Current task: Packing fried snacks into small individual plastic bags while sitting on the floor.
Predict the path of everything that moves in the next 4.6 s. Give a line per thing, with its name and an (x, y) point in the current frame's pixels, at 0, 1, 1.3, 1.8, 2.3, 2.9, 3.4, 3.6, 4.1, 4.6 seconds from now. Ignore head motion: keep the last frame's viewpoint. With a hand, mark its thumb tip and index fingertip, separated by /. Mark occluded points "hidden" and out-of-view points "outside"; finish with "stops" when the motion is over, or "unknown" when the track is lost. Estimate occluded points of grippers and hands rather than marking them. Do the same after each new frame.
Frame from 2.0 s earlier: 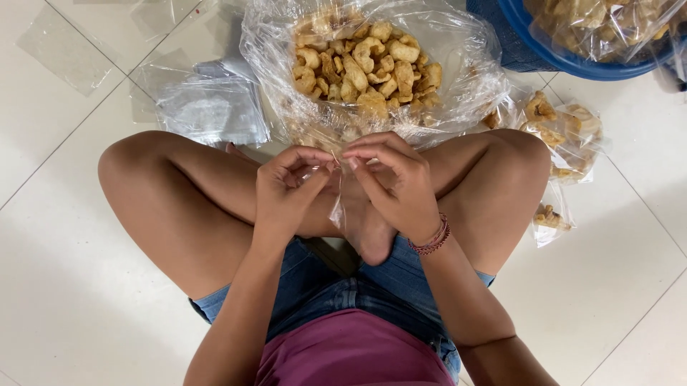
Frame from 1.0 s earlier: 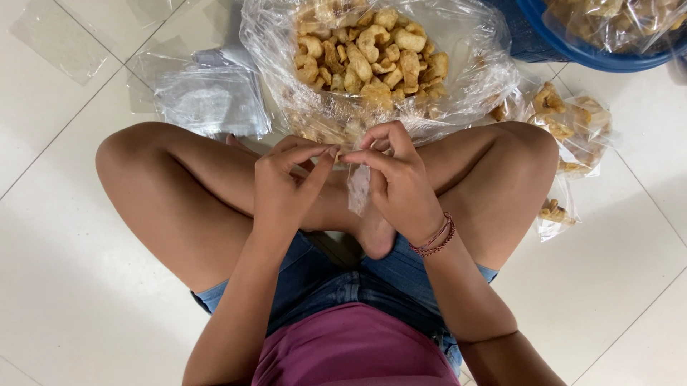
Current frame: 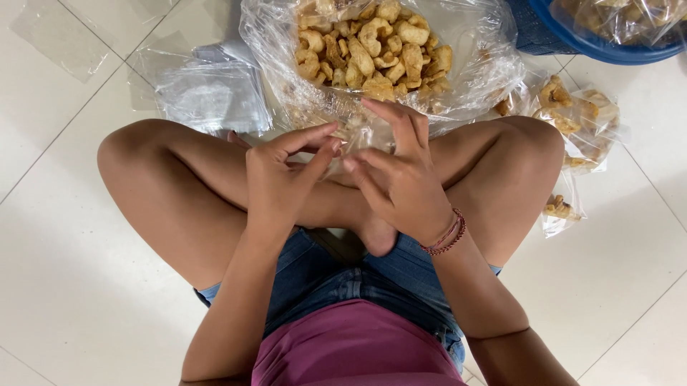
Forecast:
empty clear plastic bag: (356, 145) (357, 138) (359, 140) (348, 138) (318, 127) (247, 59) outside stops
left hand: (342, 144)/(342, 124) (365, 146)/(370, 136) (371, 159)/(374, 147) (311, 138)/(310, 123) (297, 126)/(288, 102) (199, 55)/(193, 41) (116, 15)/(129, 31) (216, 82)/(179, 55) (228, 102)/(202, 61) (198, 71)/(198, 63)
right hand: (352, 160)/(350, 165) (370, 148)/(351, 139) (353, 129)/(352, 121) (354, 135)/(346, 125) (339, 153)/(345, 103) (339, 160)/(334, 146) (387, 121)/(384, 114) (383, 113)/(382, 106) stops

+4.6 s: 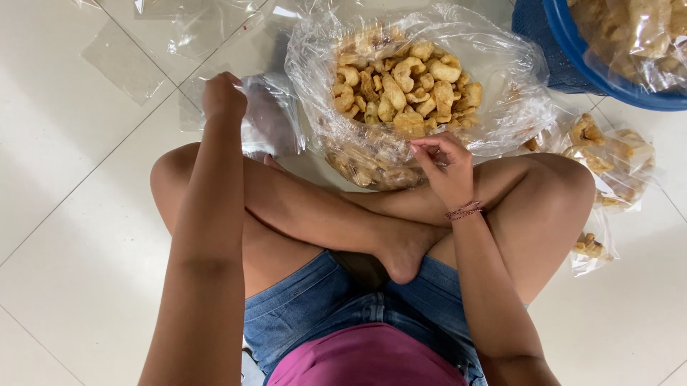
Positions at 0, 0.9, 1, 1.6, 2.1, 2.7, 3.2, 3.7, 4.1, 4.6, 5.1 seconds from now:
small clear plastic snack bag: (252, 110) (347, 172) (356, 165) (404, 172) (408, 174) (408, 173) (399, 164) (399, 179) (401, 180) (398, 176) (402, 171)
left hand: (240, 95)/(241, 88) (307, 156)/(298, 137) (306, 152)/(290, 132) (420, 181)/(417, 167) (412, 179)/(410, 166) (411, 179)/(409, 164) (402, 181)/(405, 175) (395, 184)/(396, 185) (397, 196)/(396, 184) (405, 193)/(393, 174) (405, 196)/(397, 174)
right hand: (412, 145)/(414, 139) (399, 176)/(398, 159) (408, 171)/(409, 162) (407, 179)/(405, 170) (408, 185)/(404, 173) (409, 183)/(402, 172) (399, 183)/(401, 167) (399, 191)/(401, 174) (398, 194)/(400, 177) (403, 186)/(400, 179) (406, 191)/(400, 181)

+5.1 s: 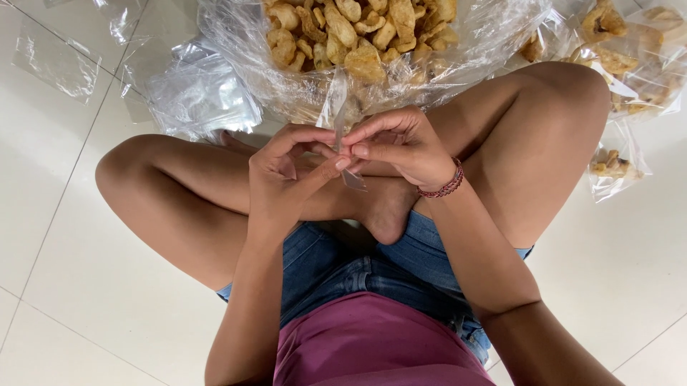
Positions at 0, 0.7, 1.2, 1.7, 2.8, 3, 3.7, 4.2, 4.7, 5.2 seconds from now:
left hand: (348, 160)/(334, 136) (346, 159)/(335, 135) (347, 159)/(335, 136) (346, 150)/(340, 141) (343, 149)/(340, 144) (344, 154)/(337, 142) (342, 150)/(335, 142) (341, 145)/(332, 136) stops
right hand: (354, 152)/(345, 141) (353, 155)/(347, 140) (352, 152)/(347, 138) (344, 156)/(343, 134) (341, 162)/(335, 138) (342, 161)/(337, 136) (340, 154)/(337, 134) (343, 144)/(339, 130) (347, 134)/(360, 115) (344, 142)/(352, 115)

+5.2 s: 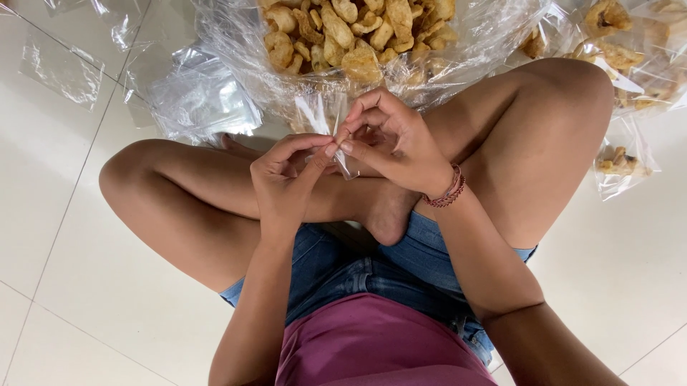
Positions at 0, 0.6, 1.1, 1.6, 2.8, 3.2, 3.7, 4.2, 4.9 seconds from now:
small clear plastic snack bag: (327, 129) (323, 130) (318, 131) (316, 131) (334, 132) (324, 124) (295, 112) (310, 106) (285, 122)
left hand: (340, 145)/(333, 143) (342, 145)/(332, 138) (335, 146)/(330, 138) (336, 141)/(330, 140) (330, 148)/(332, 152) (322, 139)/(322, 141) (309, 143)/(312, 145) (299, 125)/(266, 67) (256, 104)/(226, 52)
right hand: (340, 146)/(347, 118) (342, 135)/(343, 107) (342, 143)/(342, 101) (341, 142)/(340, 104) (347, 140)/(362, 128) (349, 130)/(339, 138) (317, 97)/(293, 91) (310, 100)/(306, 94) (280, 135)/(270, 107)

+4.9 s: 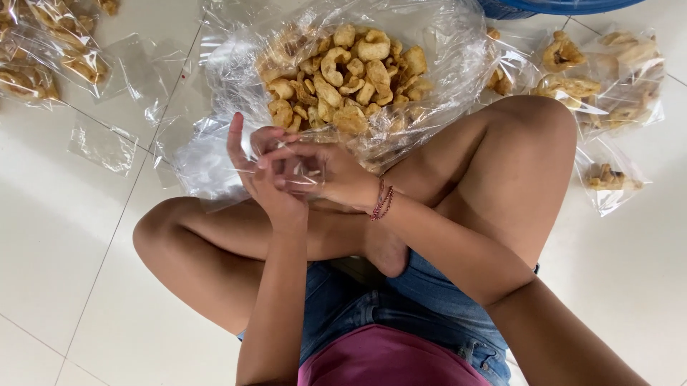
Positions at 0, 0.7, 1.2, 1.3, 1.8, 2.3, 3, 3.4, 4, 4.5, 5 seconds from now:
small clear plastic snack bag: (284, 172) (266, 165) (270, 156) (272, 154) (264, 173) (261, 180) (255, 165) (261, 170) (248, 168) (246, 169) (254, 171)
pale narrow fried snack: hidden (366, 91) (305, 147) (298, 148) (261, 166) (259, 175) (252, 161) (259, 165) (243, 161) (240, 163) (247, 163)
broad flat golden fried snack: (350, 119) (350, 119) (350, 119) (350, 119) (350, 119) (344, 114) (381, 48) (387, 28) stops
long curved fried snack: (326, 92) (326, 92) (326, 92) (326, 92) (326, 92) (326, 92) (326, 92) (326, 87) (307, 173) (303, 175) (288, 186)
left hand: (259, 160)/(234, 122) (221, 152)/(236, 124) (231, 146)/(245, 126) (236, 143)/(247, 124) (226, 160)/(243, 136) (226, 167)/(239, 148) (216, 157)/(230, 136) (224, 161)/(238, 141) (207, 159)/(219, 132) (201, 160)/(212, 132) (211, 155)/(220, 127)
right hand: (280, 183)/(271, 161) (381, 91)/(384, 86) (327, 138)/(322, 131) (312, 146)/(311, 143) (318, 150)/(299, 143) (344, 122)/(349, 103) (385, 66)/(396, 38) (325, 101)/(336, 89) (330, 171)/(314, 153) (326, 173)/(308, 157) (306, 183)/(294, 165)

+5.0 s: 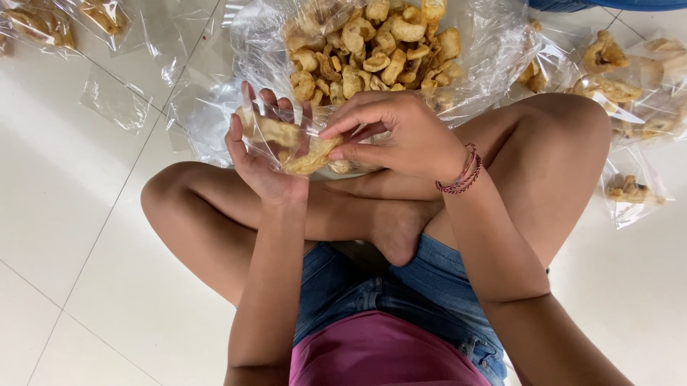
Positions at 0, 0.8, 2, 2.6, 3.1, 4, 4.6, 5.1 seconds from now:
small clear plastic snack bag: (277, 139) (255, 114) (292, 120) (319, 115) (358, 132) (530, 27) outside outside
pale narrow fried snack: (270, 130) (229, 91) (265, 104) (309, 96) (352, 114) outside outside outside
long curved fried snack: (311, 158) (269, 132) (274, 131) (302, 128) (352, 147) (517, 46) outside outside
left hand: (235, 117)/(246, 89) (243, 132)/(261, 90) (300, 121)/(330, 103) (321, 118)/(361, 93) (373, 159)/(368, 140) (349, 131)/(346, 100) (247, 123)/(241, 115) (247, 123)/(241, 116)
right hand: (333, 156)/(322, 135) (314, 132)/(302, 128) (333, 147)/(318, 135) (367, 144)/(331, 120) (394, 157)/(400, 145) (599, 78)/(587, 70) outside outside

